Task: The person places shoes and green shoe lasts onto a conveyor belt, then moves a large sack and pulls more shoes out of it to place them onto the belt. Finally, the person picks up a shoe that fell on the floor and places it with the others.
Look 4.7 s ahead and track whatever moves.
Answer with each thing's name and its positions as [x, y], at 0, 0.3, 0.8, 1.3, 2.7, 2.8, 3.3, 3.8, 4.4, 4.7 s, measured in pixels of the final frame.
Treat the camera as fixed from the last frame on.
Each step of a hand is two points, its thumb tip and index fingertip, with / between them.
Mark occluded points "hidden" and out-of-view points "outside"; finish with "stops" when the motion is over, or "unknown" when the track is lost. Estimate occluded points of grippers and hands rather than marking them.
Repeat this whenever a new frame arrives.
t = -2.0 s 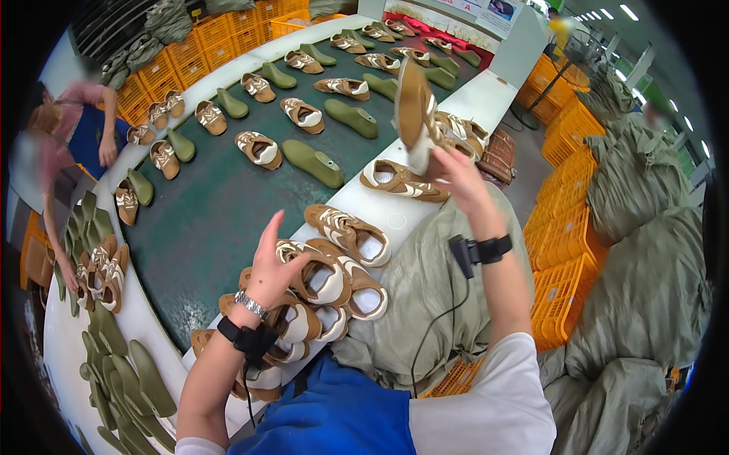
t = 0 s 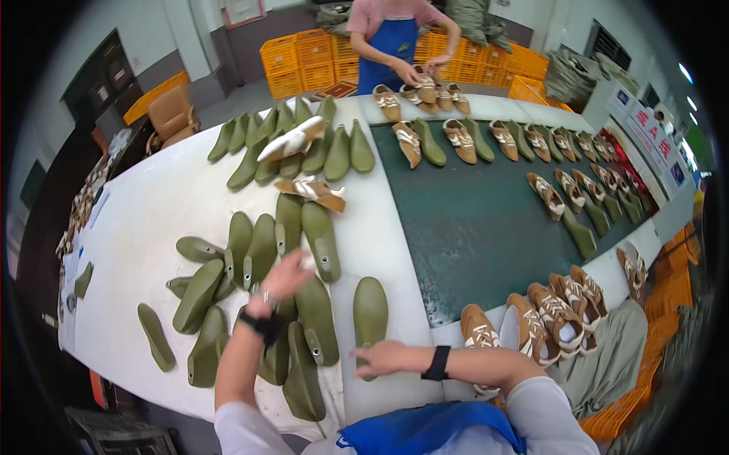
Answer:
brown and white sneaker: [294, 139] [295, 170] [295, 170] [295, 170] hidden hidden hidden hidden hidden hidden
brown and white sneaker: [481, 338] [481, 338] [481, 338] [481, 338] [436, 202] [432, 192] [449, 198] stops
brown and white sneaker: [525, 328] [525, 328] [525, 328] [525, 328] [541, 223] [528, 203] [508, 203] stops
green shoe last: [370, 321] [371, 328] [528, 237] [537, 225] [551, 223] stops
green shoe last: [317, 320] [308, 319] [446, 260] [462, 226] [476, 226] [476, 226] [477, 223] [501, 245] stops
green shoe last: hidden hidden hidden hidden hidden hidden hidden [298, 368] [311, 377] [346, 367]
green shoe last: hidden hidden hidden hidden hidden hidden hidden [272, 336] [280, 340] [304, 346]
left hand: [313, 272]/[306, 251] [316, 342]/[300, 317] [427, 271]/[422, 251] [469, 243]/[458, 227] [447, 245]/[443, 237] [442, 230]/[438, 223] [408, 269]/[405, 250] [302, 365]/[278, 344] [299, 371]/[275, 350] [310, 372]/[274, 353]
right hand: [360, 372]/[354, 354] [370, 364]/[370, 354] [533, 242]/[530, 238] [547, 247]/[541, 245] [549, 251]/[551, 247] [534, 225]/[535, 220] [472, 242]/[475, 226] [454, 260]/[445, 242] [305, 367]/[320, 334] [353, 342]/[358, 324]

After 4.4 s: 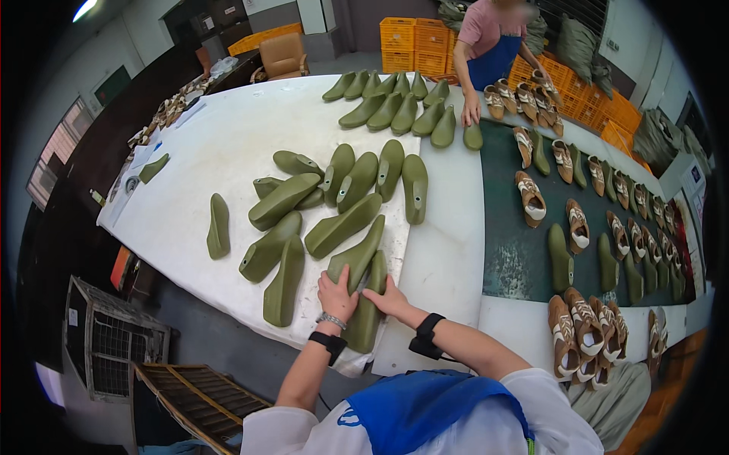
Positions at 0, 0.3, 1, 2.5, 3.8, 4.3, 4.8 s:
green shoe last: [367, 301] [401, 306] [459, 281] [492, 278] [490, 287] [499, 286] [492, 286]
green shoe last: [358, 255] [381, 263] [425, 288] [465, 287] stops
green shoe last: [390, 169] [390, 169] [390, 169] hidden [372, 248] [373, 271] [373, 271]
green shoe last: [284, 281] [284, 281] [284, 281] [284, 281] [284, 281] [302, 266] [335, 271]
left hand: [356, 293]/[345, 264] [371, 293]/[349, 262] [429, 336]/[417, 297] [475, 242]/[483, 211] [375, 292]/[358, 263] [310, 292]/[287, 276] [352, 294]/[328, 270]
right hand: [366, 290]/[390, 268] [417, 285]/[425, 274] [447, 308]/[450, 292] [466, 300]/[471, 284] [487, 300]/[491, 284] [497, 295]/[500, 279] [490, 296]/[492, 281]

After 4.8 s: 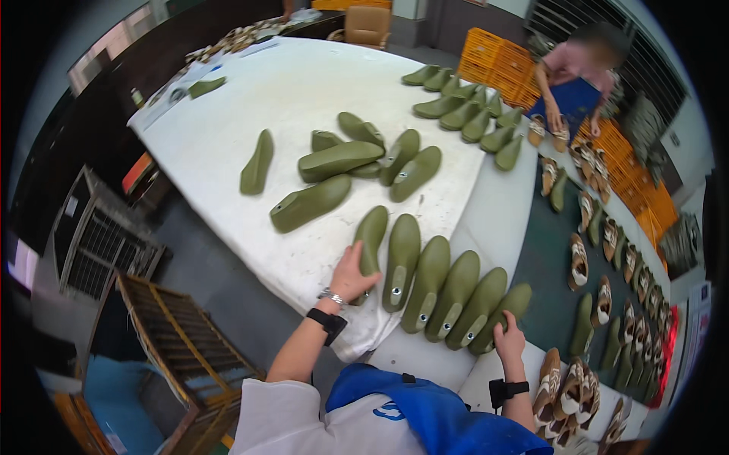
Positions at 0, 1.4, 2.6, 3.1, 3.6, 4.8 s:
brown and white sneaker: [546, 387] [546, 387] [550, 266] [559, 246] stops
green shoe last: [503, 316] [562, 298] [570, 304] stops
green shoe last: [477, 307] [477, 307] [477, 307] [481, 307] [503, 322] [527, 366]
green shoe last: [452, 296] [452, 296] [462, 293] [470, 289] [479, 318] [515, 352]
green shoe last: [401, 262] [401, 262] [401, 262] [401, 262] [401, 262] [427, 273]
green shoe last: [310, 202] [371, 244] [345, 251] stops
left hand: [377, 276]/[361, 245] [389, 271]/[391, 244] [468, 330]/[472, 307] [466, 321]/[469, 301] [468, 351]/[470, 318] [419, 282]/[403, 267]
right hand: [499, 324]/[505, 312] [541, 336]/[554, 312] [536, 293]/[541, 280] [482, 321]/[483, 303] [478, 363]/[485, 353] [502, 388]/[510, 381]

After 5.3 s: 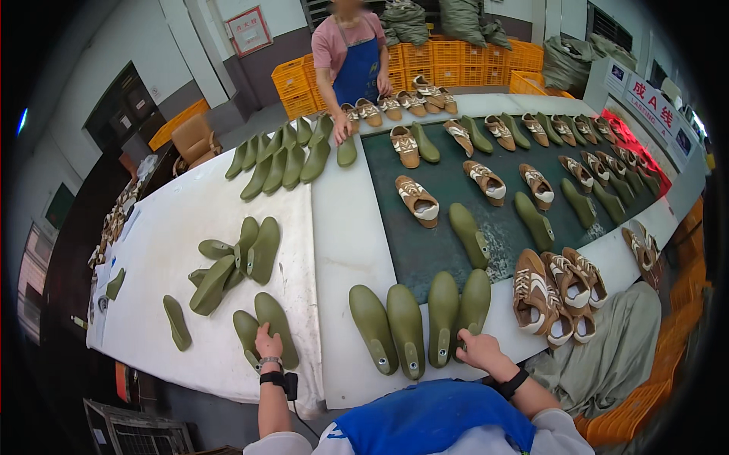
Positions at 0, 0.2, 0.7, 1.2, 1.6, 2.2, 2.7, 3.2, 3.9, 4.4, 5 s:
green shoe last: [473, 309] [472, 308] [472, 310] [478, 309] [480, 307] [483, 309] [482, 300] [479, 298] [481, 296] [470, 278] [476, 294]
green shoe last: [276, 329] [320, 322] [349, 319] stops
green shoe last: [249, 339] [249, 339] [273, 340] [320, 325] stops
green shoe last: [264, 250] [264, 250] [264, 250] [270, 247] [298, 240] [322, 225] stops
green shoe last: [247, 243] [247, 243] [247, 243] [251, 236] [276, 229] [300, 237] stops
green shoe last: [212, 284] [212, 284] [212, 284] [212, 284] [212, 284] [216, 277] [273, 255] [356, 239] stops
green shoe last: [210, 276] [210, 276] [210, 276] [210, 276] [210, 276] [210, 276] [210, 276] [215, 281] [282, 253] stops
green shoe last: [216, 249] [216, 249] [216, 249] [216, 249] [216, 249] [216, 249] [216, 249] [216, 249] [215, 249] [260, 255] [260, 255]
green shoe last: [177, 322] [177, 322] [177, 322] [177, 322] [177, 322] [177, 322] [177, 322] [177, 322] [177, 322] [177, 317] [209, 298]
left hand: [278, 336]/[267, 324] [321, 335]/[311, 321] [279, 345]/[262, 332] [268, 268]/[252, 255] [297, 253]/[285, 255] [229, 290]/[212, 271] [268, 255]/[281, 259] [206, 283]/[205, 282] [236, 239]/[226, 238] [193, 333]/[175, 330] [227, 328]/[210, 318]
right hand: [458, 350]/[462, 338] [457, 351]/[461, 338] [462, 349]/[467, 336] [469, 350]/[473, 338] [471, 353]/[475, 340] [477, 353]/[482, 336] [475, 343]/[479, 328] [474, 345]/[479, 327] [475, 343]/[482, 321] [467, 339]/[476, 315] [476, 329]/[478, 314]

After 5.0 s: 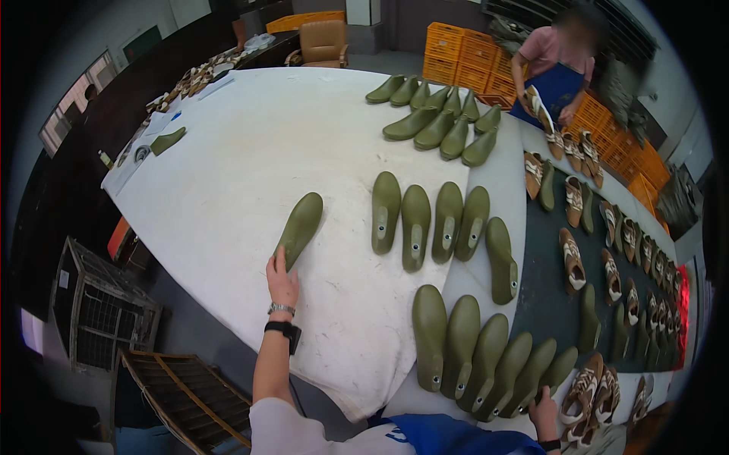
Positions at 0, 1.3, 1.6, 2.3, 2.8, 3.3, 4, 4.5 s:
brown and white sneaker: [581, 392] [581, 392] [581, 392] [584, 395] [548, 297] [569, 268] stops
brown and white sneaker: [606, 396] [606, 396] [606, 396] [606, 396] [606, 396] [606, 396] [604, 383] [537, 395]
green shoe last: [555, 374] [570, 316] [557, 302] [555, 306] [555, 306] [567, 317] [576, 325] [576, 325]
green shoe last: [298, 230] [403, 332] [400, 330] [395, 333] stops
left hand: [296, 273]/[282, 251] [423, 350]/[414, 327] [415, 354]/[407, 330] [481, 381]/[492, 363] [494, 399]/[497, 379] [490, 397]/[495, 377] [486, 384]/[491, 368] [487, 384]/[499, 365]
right hand: [533, 403]/[543, 391] [569, 330]/[568, 321] [544, 331]/[541, 321] [562, 416]/[568, 411] [541, 308]/[545, 301] [576, 348]/[577, 339] [576, 425]/[582, 421] [585, 428]/[590, 424]

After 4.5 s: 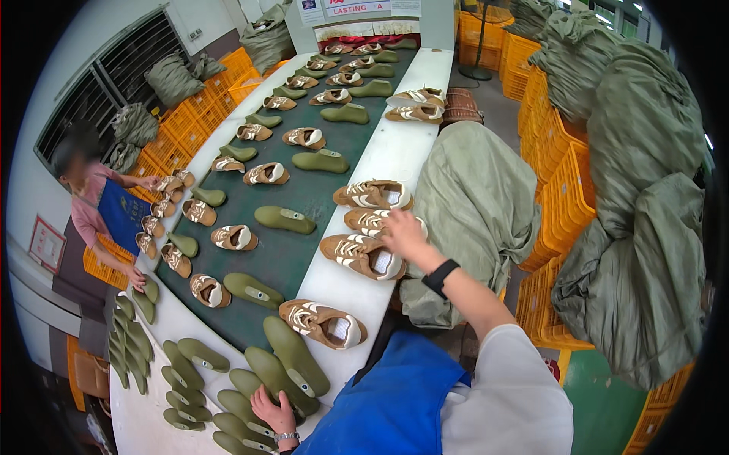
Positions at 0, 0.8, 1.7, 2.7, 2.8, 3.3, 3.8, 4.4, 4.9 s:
brown and white sneaker: [322, 323] [304, 323] [312, 340] [312, 340] [312, 340] [312, 340] [312, 340] [298, 349] [263, 382]
brown and white sneaker: [382, 223] [362, 272] stops
brown and white sneaker: [372, 195] [366, 196] [369, 235] [375, 239] stops
green shoe last: [295, 355] [295, 355] [295, 355] [265, 362] [246, 351] [222, 325] [216, 335] [231, 331] [231, 331]
left hand: [282, 395]/[263, 387] [343, 350]/[322, 327] [280, 396]/[262, 388] [278, 405]/[259, 404] [278, 405]/[259, 405] [282, 406]/[263, 407] [280, 407]/[261, 405] [297, 404]/[272, 383] [301, 406]/[285, 400]
right hand: [383, 243]/[380, 232] [390, 203]/[389, 202] [379, 265]/[369, 260] [275, 350]/[274, 348] [246, 333]/[246, 332] [249, 336]/[244, 333] [267, 343]/[261, 341] [326, 378]/[313, 370] [313, 383]/[293, 375]

